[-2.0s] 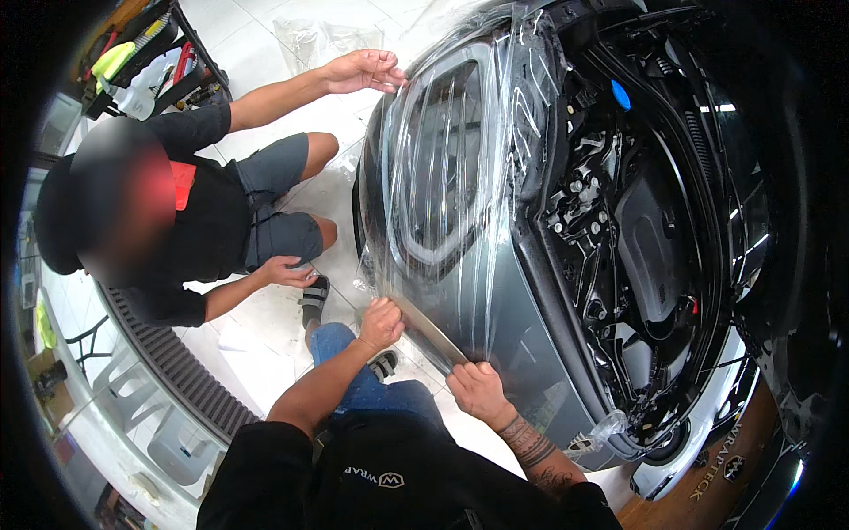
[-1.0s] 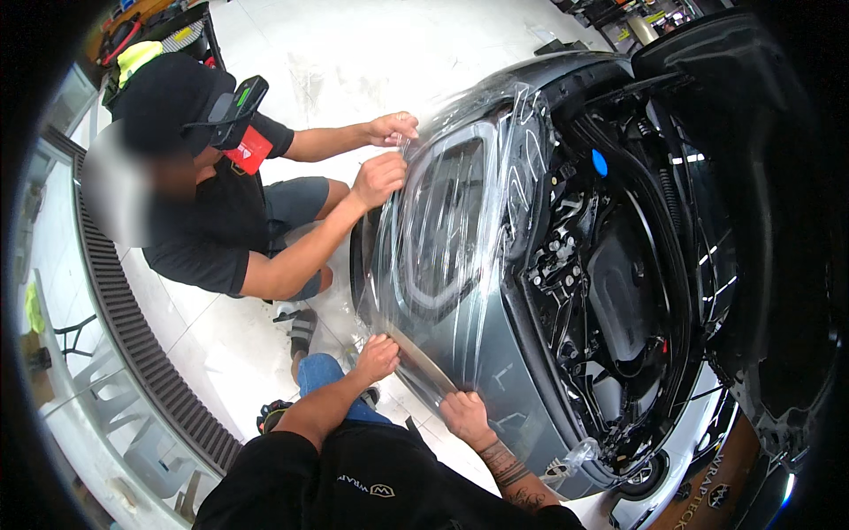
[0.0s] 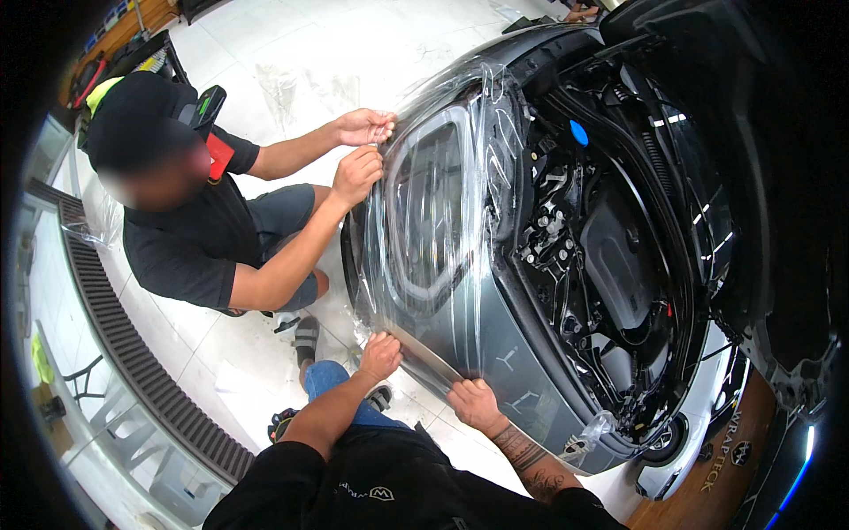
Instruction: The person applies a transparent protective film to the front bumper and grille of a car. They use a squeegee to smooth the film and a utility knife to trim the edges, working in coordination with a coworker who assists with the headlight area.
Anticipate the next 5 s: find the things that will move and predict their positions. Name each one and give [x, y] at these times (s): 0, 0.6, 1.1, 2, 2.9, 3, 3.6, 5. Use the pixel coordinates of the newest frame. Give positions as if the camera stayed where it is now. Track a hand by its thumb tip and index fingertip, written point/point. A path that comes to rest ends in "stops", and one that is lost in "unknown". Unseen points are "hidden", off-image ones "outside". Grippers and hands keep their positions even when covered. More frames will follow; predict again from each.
left hand: [399, 354]/[394, 353] [399, 356]/[395, 352] [399, 355]/[393, 352] [400, 359]/[400, 350] [386, 302]/[417, 321] [386, 303]/[416, 320] [387, 303]/[412, 328] [387, 303]/[417, 314]
right hand: [454, 403]/[455, 402] [453, 403]/[456, 402] [453, 403]/[455, 401] [453, 403]/[456, 402] [452, 407]/[454, 404] [452, 407]/[454, 404] [494, 195]/[500, 200] [476, 212]/[472, 225]

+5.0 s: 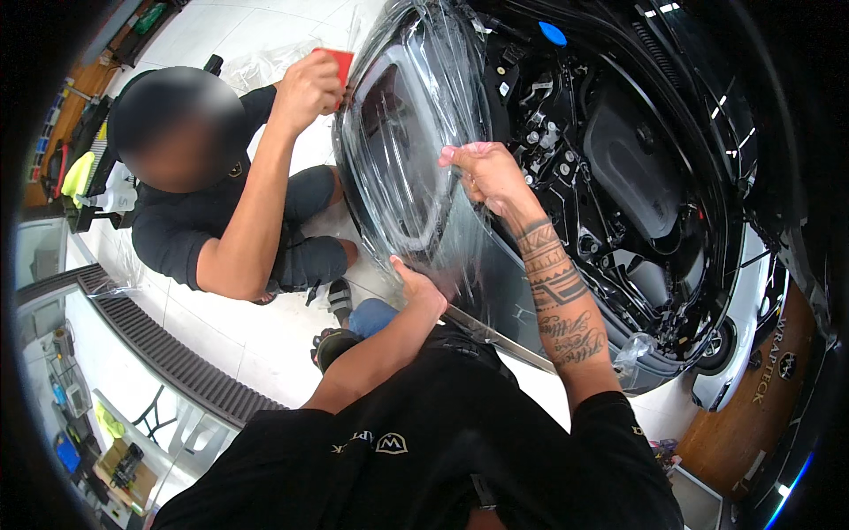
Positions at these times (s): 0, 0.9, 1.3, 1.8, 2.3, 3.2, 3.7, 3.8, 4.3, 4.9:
left hand: [393, 257]/[429, 258] [393, 256]/[428, 259] [392, 257]/[425, 262] [391, 259]/[426, 267] [393, 259]/[430, 276] [394, 258]/[429, 275] [390, 257]/[427, 271] [391, 255]/[425, 272] stops
right hand: [445, 150]/[445, 164] [464, 160]/[462, 163] [466, 152]/[489, 168] [464, 151]/[524, 132] [472, 152]/[492, 133] [474, 156]/[495, 132] [469, 152]/[487, 131] [469, 149]/[485, 132] [457, 143]/[482, 123] [462, 148]/[483, 125]

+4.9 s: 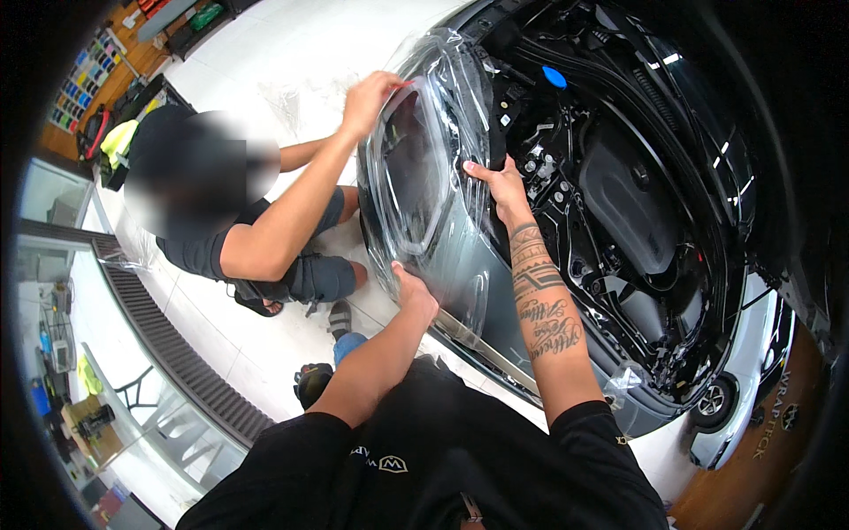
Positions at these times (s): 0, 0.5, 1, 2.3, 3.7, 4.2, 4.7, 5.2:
yellow squeegee: hidden hidden hidden hidden hidden hidden [309, 403] [345, 304]
left hand: [394, 265]/[418, 291] [394, 261]/[418, 289] [395, 264]/[423, 285] [387, 264]/[418, 282] [406, 266]/[433, 276] [318, 408]/[317, 403] [295, 408]/[300, 395] [339, 316]/[347, 281]
right hand: [465, 167]/[487, 153] [469, 166]/[488, 152] [469, 165]/[486, 151] [467, 164]/[487, 151] [424, 299]/[413, 278] [430, 312]/[417, 285] stops

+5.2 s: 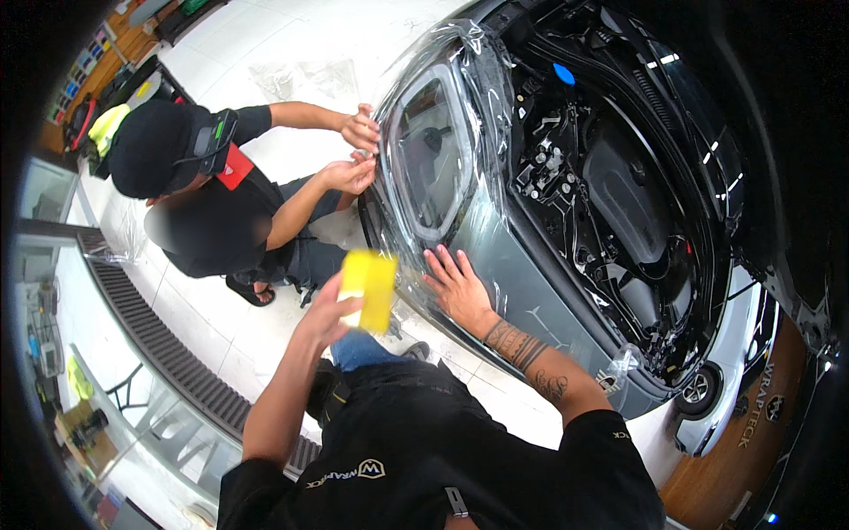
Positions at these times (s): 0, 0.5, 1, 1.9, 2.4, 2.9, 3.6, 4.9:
yellow squeegee: [367, 290] [483, 219] [489, 243] [443, 229] [432, 218] [395, 311] [434, 249] [412, 177]
left hand: [363, 303]/[367, 267] [469, 221]/[480, 208] [467, 245]/[493, 233] [431, 234]/[443, 218] [429, 230]/[434, 218] [397, 316]/[406, 293] [433, 258]/[436, 229] [416, 183]/[413, 171]
right hand: [439, 298]/[426, 274] [439, 299]/[430, 275] [440, 300]/[433, 278] [453, 313]/[442, 287] [451, 318]/[443, 293] [451, 319]/[442, 295] [446, 321]/[438, 301] [451, 322]/[444, 304]

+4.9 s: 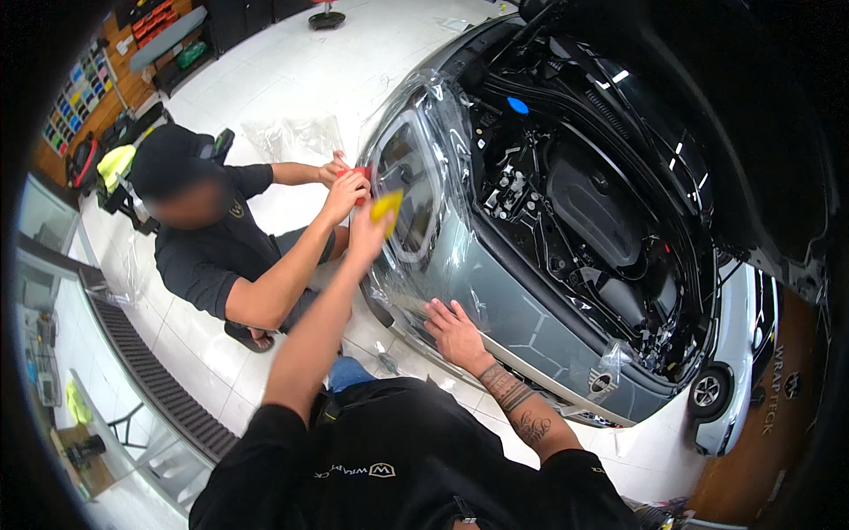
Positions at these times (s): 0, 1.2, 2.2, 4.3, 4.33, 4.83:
yellow squeegee: [386, 209] [375, 328] [389, 335] [311, 313] [311, 318] [318, 348]
left hand: [390, 213]/[387, 205] [380, 323]/[382, 316] [395, 338]/[397, 325] [316, 309]/[318, 283] [320, 314]/[322, 292] [342, 337]/[335, 334]
right hand: [437, 339]/[429, 323] [433, 342]/[427, 329] [427, 338]/[424, 322] [447, 393]/[445, 387] [448, 401]/[446, 395] [410, 401]/[411, 397]

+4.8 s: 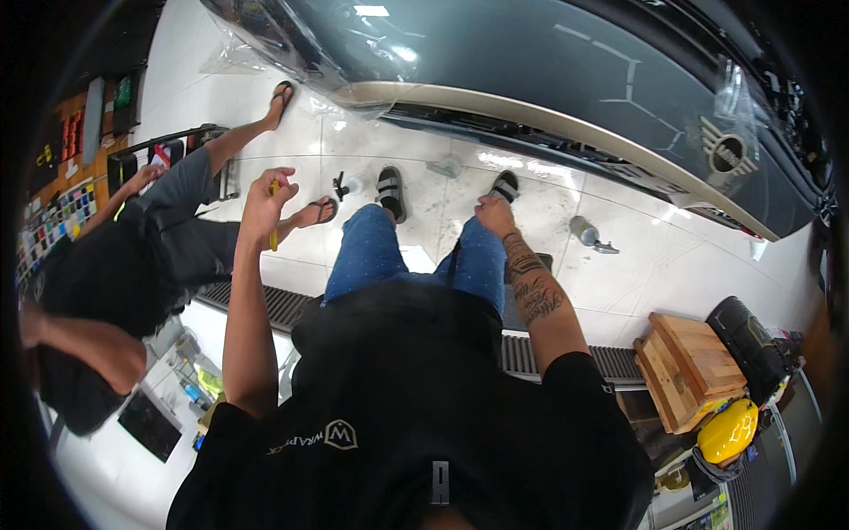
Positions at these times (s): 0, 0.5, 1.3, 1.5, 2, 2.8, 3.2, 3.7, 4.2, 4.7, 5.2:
transparent protective film: [272, 40] [272, 40] [272, 40] [272, 40] [272, 40] [272, 40] [272, 40] [272, 40] [272, 40] [252, 7] outside
yellow squeegee: [273, 219] [267, 241] [378, 152] [373, 138] [390, 131] [334, 177] [324, 216] [328, 220] [310, 173] [276, 90] [300, 46]
left hand: [294, 189]/[290, 190] [304, 228]/[298, 228] [355, 112]/[384, 117] [356, 102]/[368, 106] [358, 103]/[364, 101] [309, 152]/[328, 142] [306, 192]/[328, 177] [312, 205]/[330, 185] [289, 159]/[310, 132] [263, 79]/[291, 51] [307, 57]/[310, 25]
right hand: [472, 208]/[475, 202] [470, 293]/[470, 298] [565, 276]/[561, 272] [554, 311]/[550, 308] [544, 309]/[544, 304] [394, 167]/[403, 153] [470, 202]/[480, 192] [416, 128]/[414, 131] outside outside outside

